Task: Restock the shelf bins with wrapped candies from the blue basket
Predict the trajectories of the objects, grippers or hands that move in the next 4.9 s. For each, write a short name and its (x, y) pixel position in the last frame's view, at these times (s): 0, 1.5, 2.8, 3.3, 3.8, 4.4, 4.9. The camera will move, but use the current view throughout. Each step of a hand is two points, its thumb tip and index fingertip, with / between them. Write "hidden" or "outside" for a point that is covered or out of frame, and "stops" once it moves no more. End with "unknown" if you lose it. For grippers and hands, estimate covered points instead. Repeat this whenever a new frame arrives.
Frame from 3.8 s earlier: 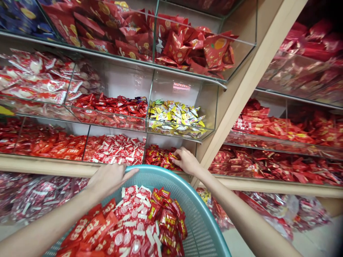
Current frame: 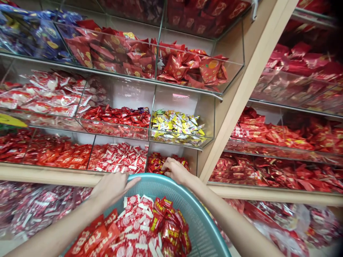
blue plastic basket: (145, 228) (143, 234) (141, 235) (139, 240) outside (140, 256) outside
red and yellow wrapped candy: hidden hidden hidden hidden (172, 160) (171, 160) (195, 240)
left hand: (139, 177)/(125, 182) (139, 179)/(125, 184) (142, 178)/(127, 183) (142, 177)/(126, 184) (146, 180)/(128, 186) (147, 181)/(129, 186) (145, 184)/(128, 185)
right hand: (166, 173)/(162, 172) (178, 245)/(174, 247) (167, 169)/(172, 166) (167, 169)/(172, 167) (171, 162)/(175, 161) (171, 162)/(173, 162) (197, 244)/(200, 240)

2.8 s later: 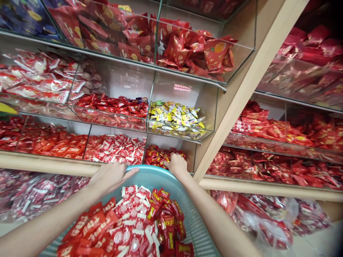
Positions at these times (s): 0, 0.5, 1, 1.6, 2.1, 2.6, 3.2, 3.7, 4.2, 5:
blue plastic basket: (137, 223) (135, 227) (133, 243) (135, 242) (137, 243) (137, 240) (138, 226) (139, 223) (137, 232) (137, 229)
red and yellow wrapped candy: hidden hidden (169, 152) (169, 152) (189, 228) (175, 230) hidden hidden hidden hidden
red and yellow wrapped candy: hidden hidden hidden hidden hidden hidden hidden (174, 154) (181, 194) (181, 231)
right hand: (165, 161)/(170, 159) (164, 161)/(170, 159) (169, 154)/(173, 154) (169, 154)/(171, 154) (191, 232)/(194, 228) (189, 243)/(191, 228) (172, 162)/(173, 160) (178, 152)/(176, 155) (187, 186)/(190, 192) (168, 154)/(164, 155)

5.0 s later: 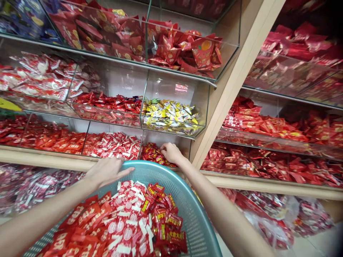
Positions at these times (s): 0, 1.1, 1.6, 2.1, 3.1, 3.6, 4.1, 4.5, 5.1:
blue plastic basket: (131, 219) (129, 219) (127, 227) (128, 227) (131, 216) (131, 216) (131, 219) (131, 217) (129, 215)
red and yellow wrapped candy: hidden (160, 149) (152, 170) (160, 207) hidden hidden hidden hidden hidden
red and yellow wrapped candy: hidden hidden hidden hidden hidden (160, 160) (171, 172) (168, 192) hidden
right hand: (163, 151)/(160, 151) (162, 145)/(160, 148) (156, 164)/(157, 171) (160, 199)/(165, 205) (163, 165)/(160, 161) (162, 163)/(160, 161) (172, 173)/(171, 169) (163, 193)/(165, 187) (172, 157)/(166, 159)

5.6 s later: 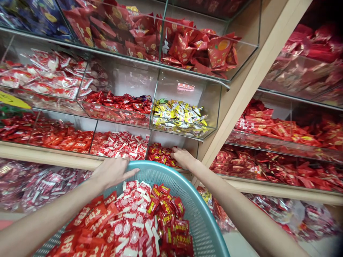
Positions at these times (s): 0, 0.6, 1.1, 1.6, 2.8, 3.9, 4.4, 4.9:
red and yellow wrapped candy: hidden (177, 163) (170, 197) (170, 195) (170, 195) hidden hidden hidden
right hand: (176, 160)/(172, 160) (171, 168)/(173, 163) (169, 186)/(174, 183) (172, 161)/(176, 158) (175, 153)/(178, 157) (177, 167)/(182, 170) unknown

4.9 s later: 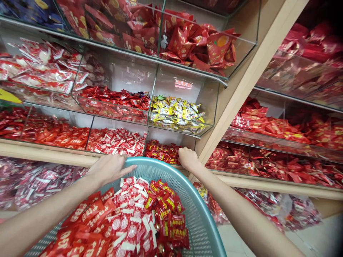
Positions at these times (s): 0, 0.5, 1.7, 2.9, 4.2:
red and yellow wrapped candy: hidden (180, 174) (186, 215) stops
right hand: (182, 155)/(180, 155) (185, 167)/(184, 175) (157, 157)/(165, 155) unknown

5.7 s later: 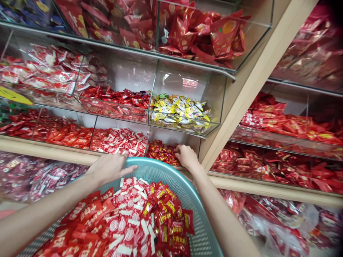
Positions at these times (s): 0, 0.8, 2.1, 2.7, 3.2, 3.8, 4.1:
blue plastic basket: (135, 217) (134, 217) (132, 221) (132, 224) (133, 224) (133, 220) (135, 219)
red and yellow wrapped candy: hidden hidden (174, 158) (153, 189) hidden hidden hidden
right hand: (177, 154)/(176, 152) (178, 164)/(175, 161) (176, 164)/(175, 163) (153, 199)/(152, 194) outside (188, 154)/(183, 154) (184, 154)/(182, 156)

